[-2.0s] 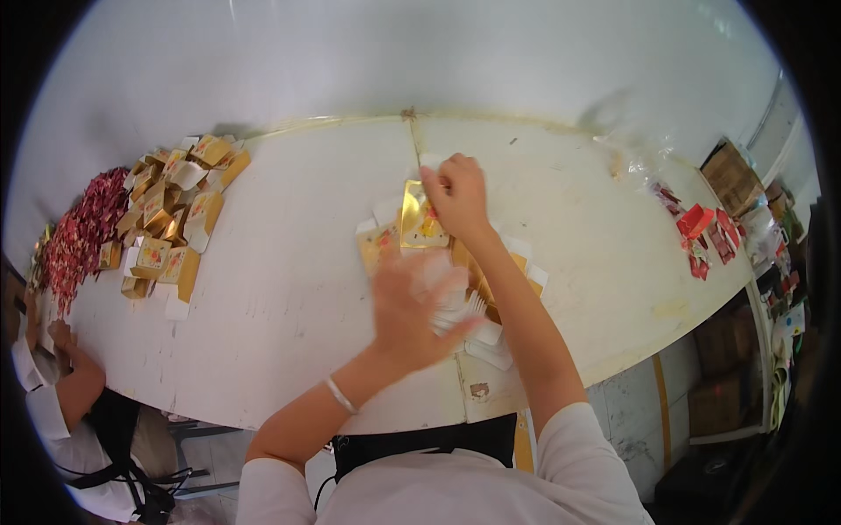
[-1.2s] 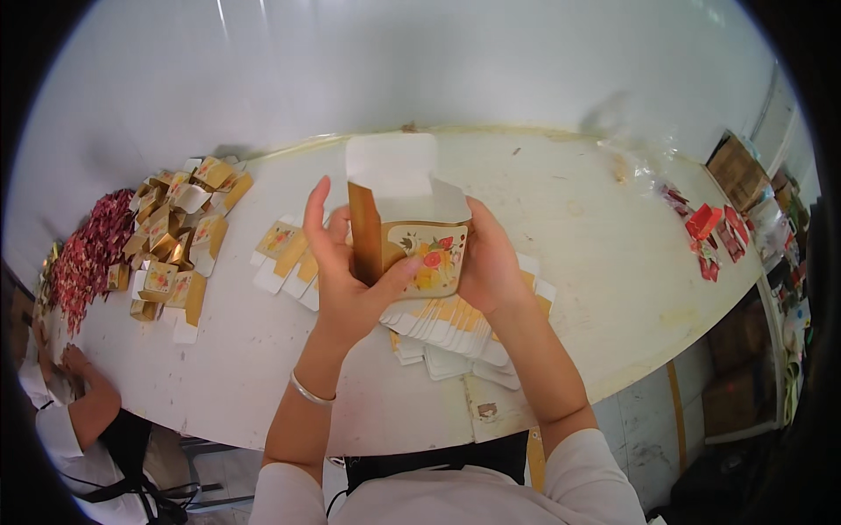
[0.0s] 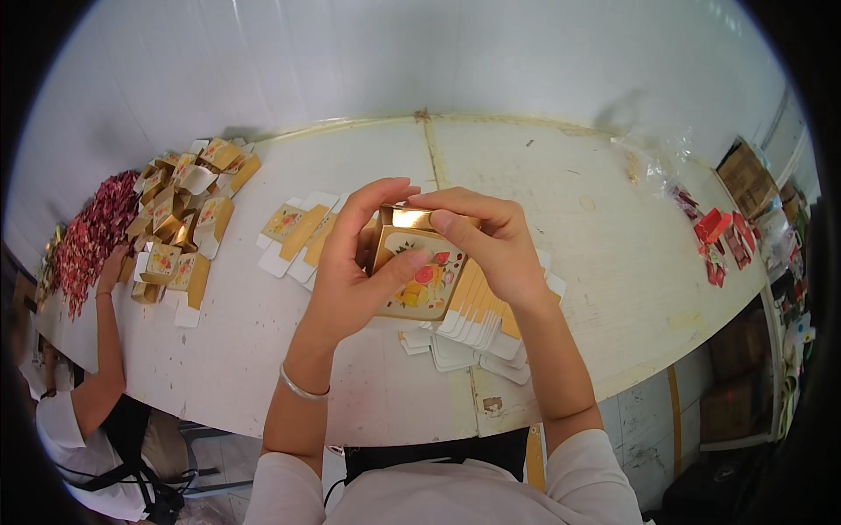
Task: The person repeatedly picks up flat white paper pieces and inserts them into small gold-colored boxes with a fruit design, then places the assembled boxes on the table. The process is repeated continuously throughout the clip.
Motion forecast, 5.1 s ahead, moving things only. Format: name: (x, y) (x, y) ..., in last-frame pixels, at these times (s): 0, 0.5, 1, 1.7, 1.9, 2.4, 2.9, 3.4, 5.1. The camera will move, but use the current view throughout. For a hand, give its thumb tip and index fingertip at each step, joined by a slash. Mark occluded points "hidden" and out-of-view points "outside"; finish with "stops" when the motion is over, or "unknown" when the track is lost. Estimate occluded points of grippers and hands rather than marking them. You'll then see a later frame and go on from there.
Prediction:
gold box with fruit design: (418, 266) (410, 259) (217, 183) hidden hidden hidden hidden hidden hidden
gold box with fruit design: (288, 223) (288, 223) (288, 223) (361, 252) (348, 196) (404, 223) (415, 242) (413, 302) (409, 263)
left hand: (422, 253)/(405, 185) (407, 230)/(396, 201) (231, 169)/(183, 169) (340, 254)/(333, 257) (340, 232)/(343, 215) (392, 230)/(384, 195) (421, 249)/(411, 235) (429, 245)/(454, 236) (412, 252)/(389, 186)
right hand: (436, 220)/(415, 204) (429, 222)/(412, 203) (481, 180)/(482, 148) (439, 223)/(444, 211) (435, 206)/(443, 182) (443, 196)/(456, 165) (442, 206)/(469, 204) (446, 219)/(467, 248) (434, 215)/(410, 203)

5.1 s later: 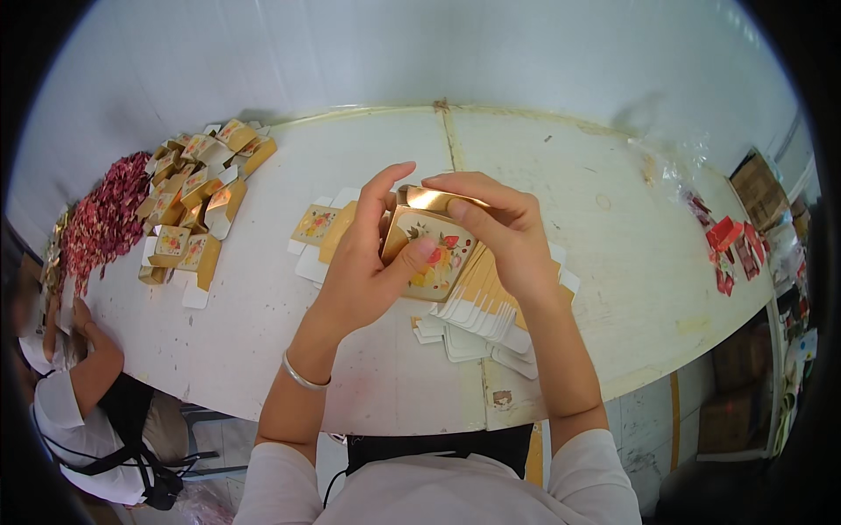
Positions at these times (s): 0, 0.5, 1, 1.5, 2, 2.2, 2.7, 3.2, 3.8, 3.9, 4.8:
gold box with fruit design: (319, 224) (319, 224) (316, 228) (408, 257) (444, 228) (434, 232) (444, 251) (443, 250) (417, 247) (420, 252) (212, 154)
left hand: (432, 238)/(411, 170) (414, 225)/(410, 201) (336, 236)/(294, 213) (425, 277)/(392, 243) (451, 234)/(432, 213) (452, 253)/(438, 203) (451, 268)/(422, 185) (428, 245)/(413, 216) (424, 247)/(394, 158) (423, 253)/(400, 164) (246, 149)/(195, 137)
right hand: (456, 202)/(432, 188) (443, 216)/(422, 189) (467, 190)/(469, 150) (462, 222)/(467, 196) (482, 183)/(480, 179) (453, 208)/(471, 203) (518, 177)/(508, 151) (480, 191)/(446, 162) (452, 215)/(428, 197) (459, 208)/(436, 188) (538, 156)/(518, 127)

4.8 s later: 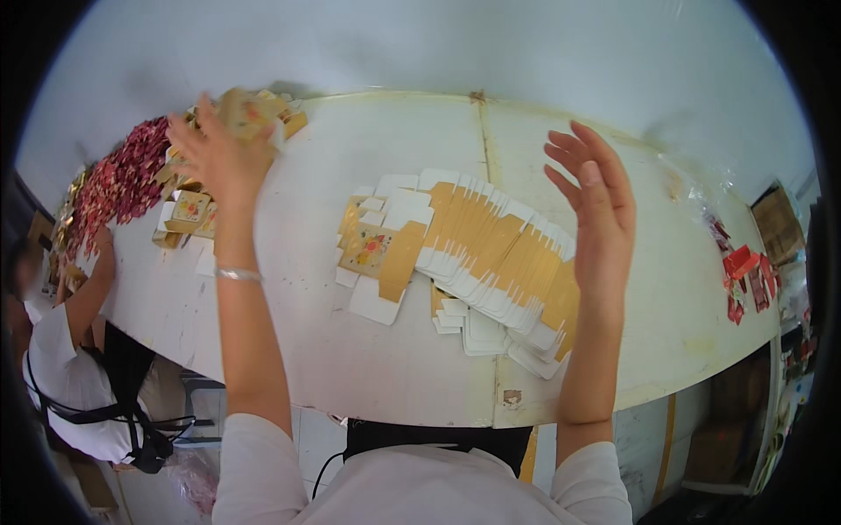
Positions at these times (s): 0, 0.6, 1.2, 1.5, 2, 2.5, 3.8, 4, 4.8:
gold box with fruit design: (376, 249) (412, 259) (467, 221) (478, 242) (479, 236) (465, 230) (419, 238) (232, 127) hidden
gold box with fruit design: hidden hidden hidden hidden hidden hidden hidden (364, 254) (413, 244)
left hand: (280, 118)/(228, 101) (416, 268)/(385, 228) (458, 216)/(451, 173) (473, 245)/(465, 190) (466, 238)/(458, 191) (466, 223)/(446, 148) (445, 204)/(434, 197) (287, 129)/(236, 107) (422, 260)/(385, 216)
right hand: (584, 160)/(566, 129) (444, 241)/(450, 224) (471, 211)/(493, 203) (513, 213)/(523, 197) (503, 196)/(478, 168) (491, 198)/(465, 184) (463, 231)/(450, 186) (478, 205)/(498, 134) (438, 251)/(449, 227)

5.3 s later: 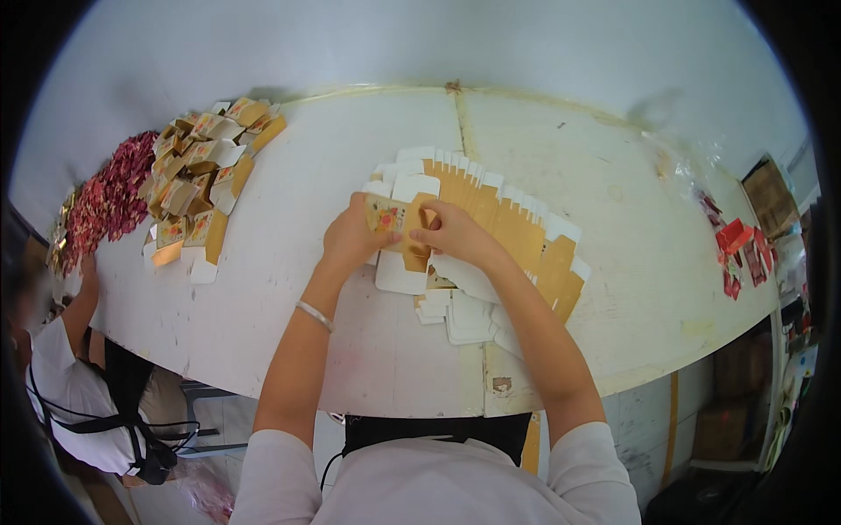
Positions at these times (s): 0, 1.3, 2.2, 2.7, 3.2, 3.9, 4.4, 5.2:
gold box with fruit design: (393, 222) (447, 222) (432, 228) (410, 222) (196, 128) hidden hidden hidden
gold box with fruit design: hidden hidden hidden hidden (365, 217) (416, 229) (438, 203) (448, 218)
left hand: (399, 235)/(372, 211) (456, 237)/(410, 152) (434, 224)/(399, 134) (412, 204)/(410, 163) (229, 128)/(185, 116) (427, 247)/(396, 212) (441, 230)/(424, 199) (444, 235)/(405, 152)
right hand: (411, 233)/(423, 210) (500, 150)/(452, 143) (456, 186)/(442, 169) (434, 208)/(421, 174) (484, 167)/(499, 114) (473, 218)/(483, 199) (447, 193)/(468, 183) (518, 141)/(458, 137)

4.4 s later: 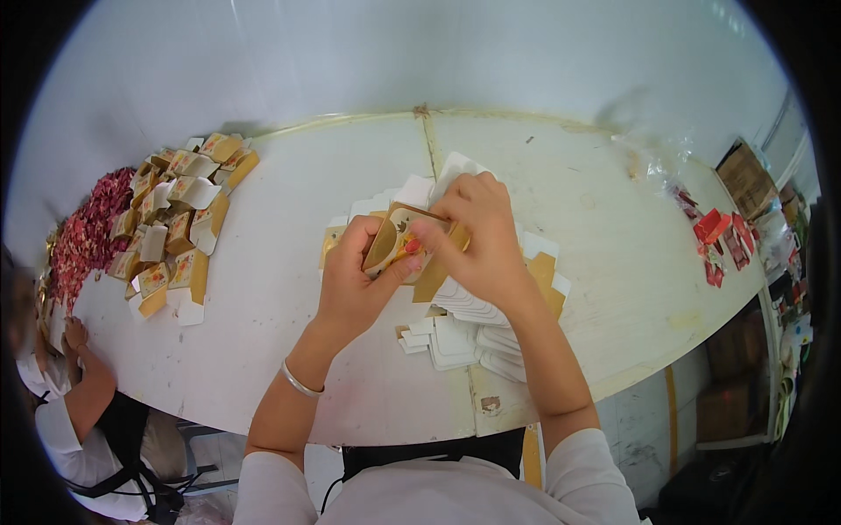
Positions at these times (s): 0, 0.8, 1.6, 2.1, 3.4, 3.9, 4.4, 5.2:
gold box with fruit design: (410, 244) (420, 260) (391, 264) (389, 272) hidden hidden hidden hidden
gold box with fruit design: hidden hidden hidden hidden (338, 249) (362, 254) (403, 226) (443, 281)
left hand: (417, 264)/(398, 235) (419, 271)/(375, 194) (400, 259)/(348, 193) (410, 267)/(376, 190) (264, 201)/(219, 180) (375, 256)/(334, 236) (405, 232)/(388, 213) (427, 281)/(411, 218)
right hand: (419, 229)/(440, 217) (485, 174)/(427, 173) (430, 241)/(399, 220) (420, 239)/(401, 212) (469, 191)/(466, 151) (426, 231)/(433, 206) (423, 211)/(427, 196) (488, 210)/(498, 213)

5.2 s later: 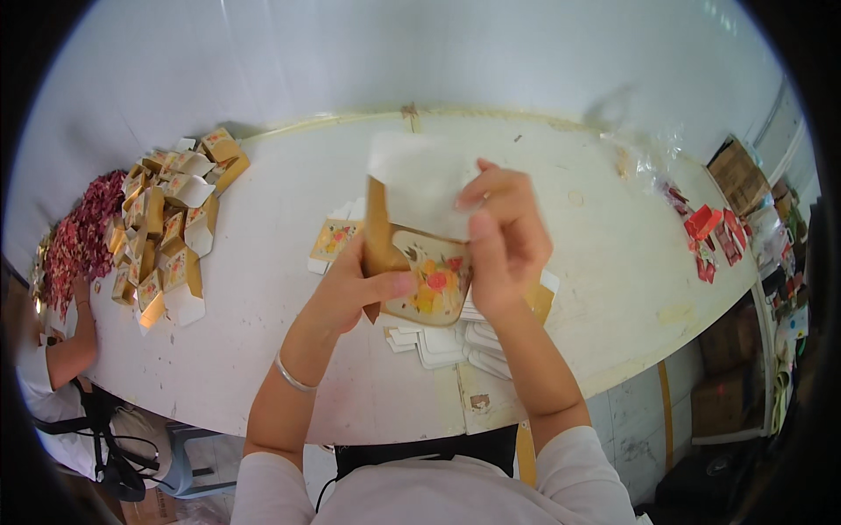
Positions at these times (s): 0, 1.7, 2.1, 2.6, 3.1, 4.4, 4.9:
gold box with fruit design: (423, 276) (376, 261) (227, 208) hidden hidden hidden hidden
gold box with fruit design: (338, 240) (338, 240) (338, 240) (349, 238) (385, 227) (387, 263) (391, 273)
left hand: (410, 277)/(396, 216) (379, 239)/(364, 194) (238, 186)/(207, 166) (361, 254)/(318, 236) (401, 241)/(374, 223) (382, 242)/(359, 205) (401, 268)/(358, 203)
right hand: (468, 204)/(478, 208) (402, 235)/(380, 211) (420, 206)/(424, 154) (421, 197)/(415, 178) (403, 210)/(418, 200) (422, 226)/(393, 200) (404, 220)/(384, 205)

